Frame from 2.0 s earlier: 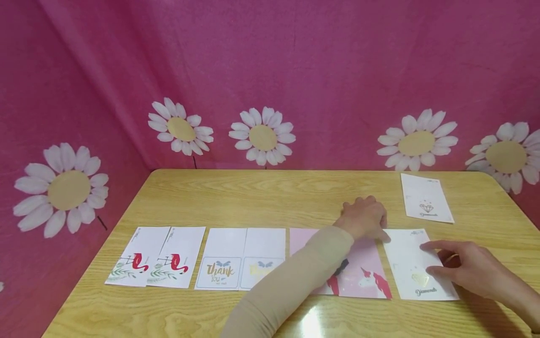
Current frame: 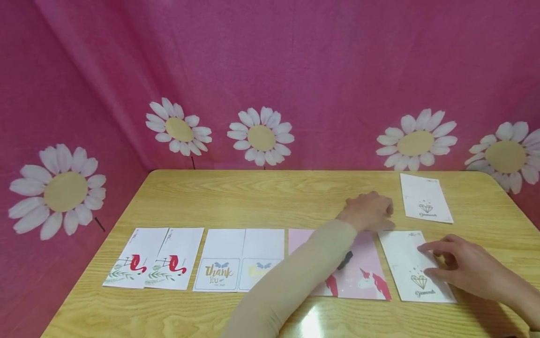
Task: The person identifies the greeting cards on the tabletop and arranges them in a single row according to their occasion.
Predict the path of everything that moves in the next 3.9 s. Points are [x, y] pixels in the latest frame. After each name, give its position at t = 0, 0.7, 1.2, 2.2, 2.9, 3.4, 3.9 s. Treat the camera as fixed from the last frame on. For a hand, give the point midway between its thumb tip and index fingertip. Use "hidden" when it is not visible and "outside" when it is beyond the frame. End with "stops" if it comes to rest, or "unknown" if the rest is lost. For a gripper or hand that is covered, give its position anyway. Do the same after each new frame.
white diamond greeting card: [425, 198] [425, 198] [424, 198] [437, 192] [458, 213] [469, 233] [477, 246]
left hand: [391, 220] [402, 216] [402, 216] [409, 188] [424, 209] [432, 229] [423, 244]
right hand: [419, 255] [455, 212] [451, 198] [458, 198] [479, 208] [489, 222] [493, 226]

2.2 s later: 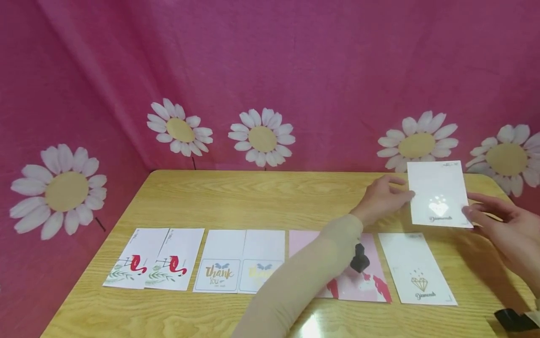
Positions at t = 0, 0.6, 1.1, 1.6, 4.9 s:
white diamond greeting card: [438, 194] [459, 215] [470, 235] [478, 248] hidden
left hand: [410, 190] [425, 212] [433, 232] [424, 247] unknown
right hand: [459, 200] [481, 210] [490, 225] [494, 229] unknown

